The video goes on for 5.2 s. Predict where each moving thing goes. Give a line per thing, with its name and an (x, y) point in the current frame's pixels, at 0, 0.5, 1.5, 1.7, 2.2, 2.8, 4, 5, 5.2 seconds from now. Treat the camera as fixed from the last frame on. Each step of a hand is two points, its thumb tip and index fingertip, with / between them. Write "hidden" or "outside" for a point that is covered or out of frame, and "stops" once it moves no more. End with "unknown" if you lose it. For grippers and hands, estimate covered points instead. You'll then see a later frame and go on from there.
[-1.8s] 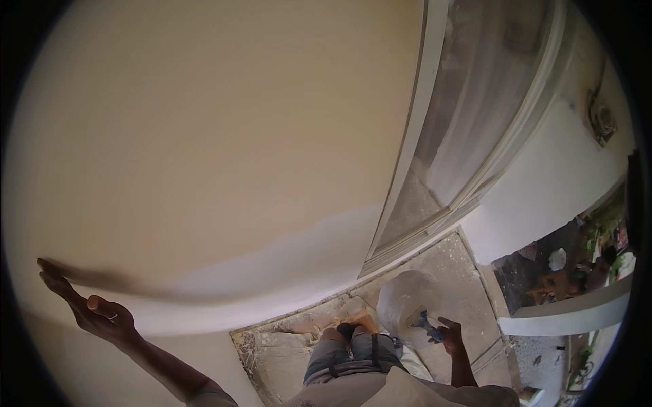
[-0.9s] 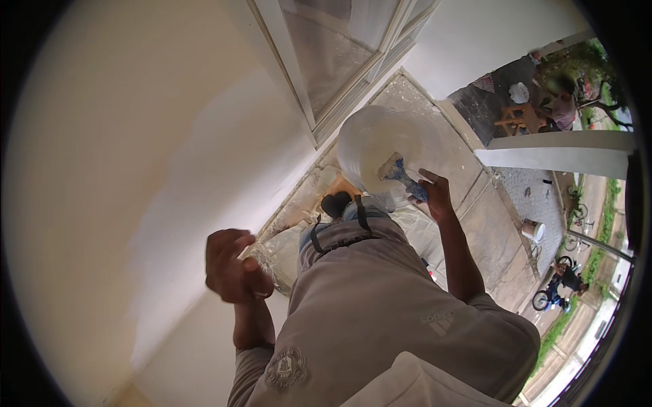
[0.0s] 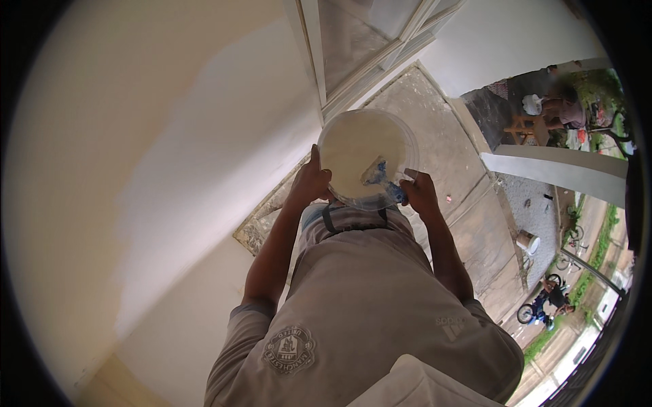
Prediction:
clear plastic paint bucket: (368, 159) (363, 161) (338, 175) (337, 177) (338, 174) (343, 181) (343, 183) (337, 185) (335, 186)
blue-handled paintbrush: (383, 178) (378, 171) (346, 184) (351, 182) (357, 187) (349, 201) (365, 194) (364, 182) (361, 193)
left hand: (327, 175)/(314, 148) (326, 187)/(304, 161) (306, 207)/(289, 183) (304, 207)/(285, 182) (307, 206)/(289, 181) (308, 212)/(292, 187) (308, 213)/(292, 191) (301, 216)/(293, 194) (299, 219)/(291, 196)
right hand: (401, 182)/(400, 177) (393, 192)/(388, 175) (353, 186)/(354, 177) (357, 182)/(357, 173) (369, 193)/(365, 183) (348, 202)/(345, 191) (358, 188)/(370, 184) (374, 183)/(371, 173) (369, 189)/(363, 179)

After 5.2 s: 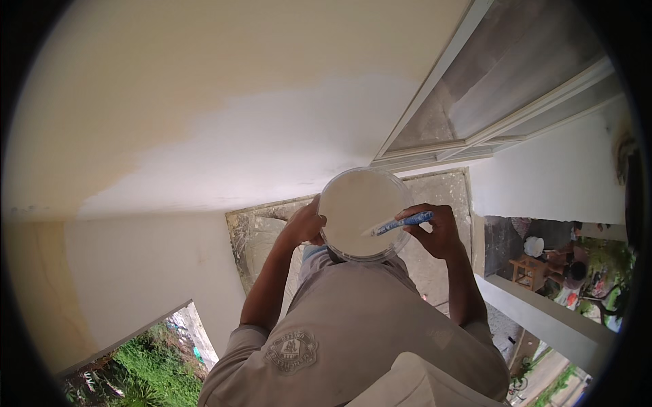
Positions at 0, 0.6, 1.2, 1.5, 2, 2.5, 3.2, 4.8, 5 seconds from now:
clear plastic paint bucket: (366, 214) (364, 212) (364, 218) (360, 215) (352, 225) (352, 225) (355, 220) stops
blue-handled paintbrush: (395, 224) (393, 215) (394, 222) (398, 226) (402, 233) (444, 177) hidden hidden outside
left hand: (322, 221)/(324, 200) (320, 218)/(324, 200) (315, 217)/(324, 203) (307, 213)/(316, 201) (297, 221)/(304, 211) (298, 215)/(304, 208) (304, 210)/(312, 203) stops
right hand: (403, 225)/(404, 214) (397, 219)/(400, 209) (400, 227)/(402, 217) (407, 233)/(409, 219) (418, 239)/(425, 225) (466, 192)/(476, 175) unknown

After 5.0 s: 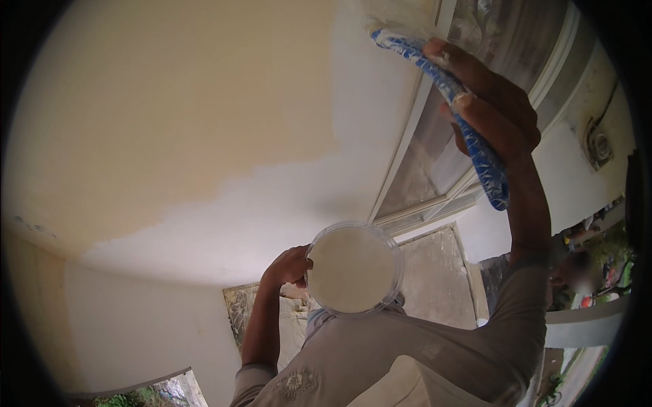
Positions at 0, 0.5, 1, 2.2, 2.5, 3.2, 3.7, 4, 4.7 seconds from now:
blue-handled paintbrush: (428, 67) (395, 173) (430, 90) (401, 193) (442, 85) (439, 106) outside (435, 130) hidden
right hand: (430, 108)/(452, 94) (401, 192)/(404, 182) (439, 129)/(450, 120) (407, 210)/(411, 206) (449, 115)/(455, 102) (453, 132)/(458, 126) outside (437, 165)/(448, 161) unknown

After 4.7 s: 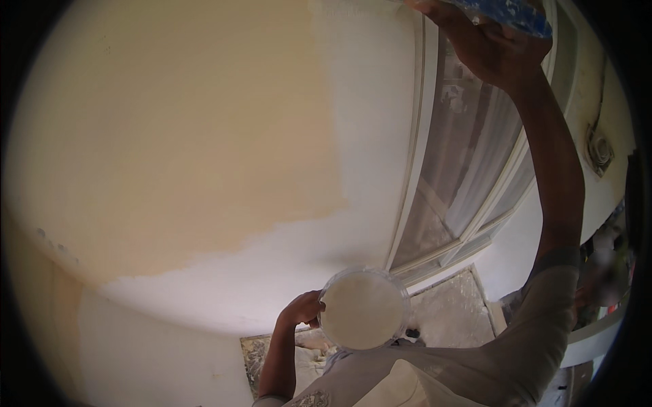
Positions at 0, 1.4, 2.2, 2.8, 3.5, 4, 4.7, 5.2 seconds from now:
blue-handled paintbrush: (479, 5) (351, 145) (367, 200) (361, 254) (356, 222) (355, 223) (397, 241) (399, 210)
right hand: (414, 17)/outside (356, 183)/(364, 174) (376, 223)/(379, 214) (363, 276)/(363, 270) (361, 254)/(362, 249) (361, 249)/(362, 239) (401, 262)/(403, 256) (408, 227)/(407, 220)

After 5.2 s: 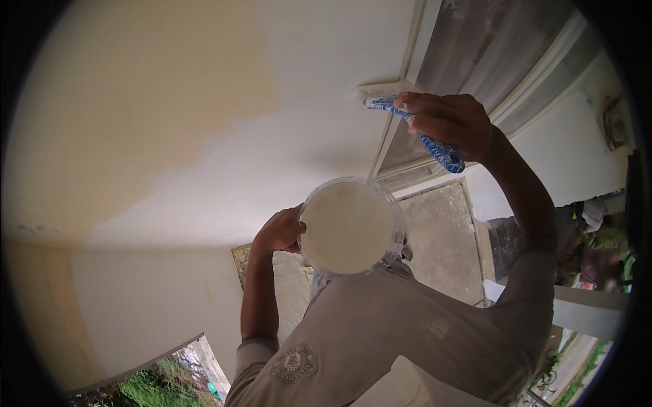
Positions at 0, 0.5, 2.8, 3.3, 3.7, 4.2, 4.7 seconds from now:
blue-handled paintbrush: (401, 111) hidden (384, 183) (358, 234) (353, 245) (360, 252) (365, 231)

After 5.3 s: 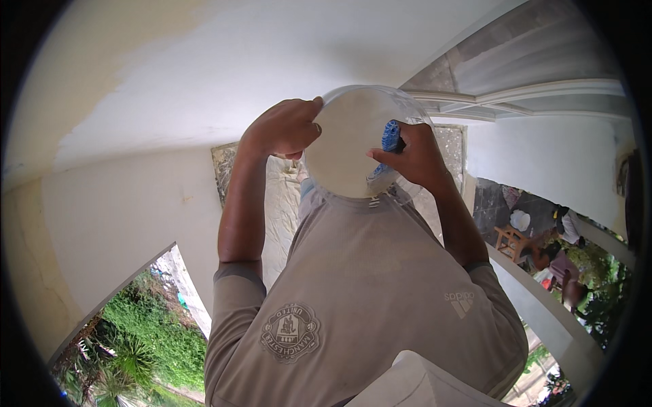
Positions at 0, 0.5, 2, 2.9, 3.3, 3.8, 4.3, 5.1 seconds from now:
blue-handled paintbrush: (384, 163) (383, 160) outside hidden (442, 42) hidden (393, 58) (378, 10)
right hand: (372, 149)/(384, 138) (372, 162)/(384, 144) (505, 6)/outside unknown

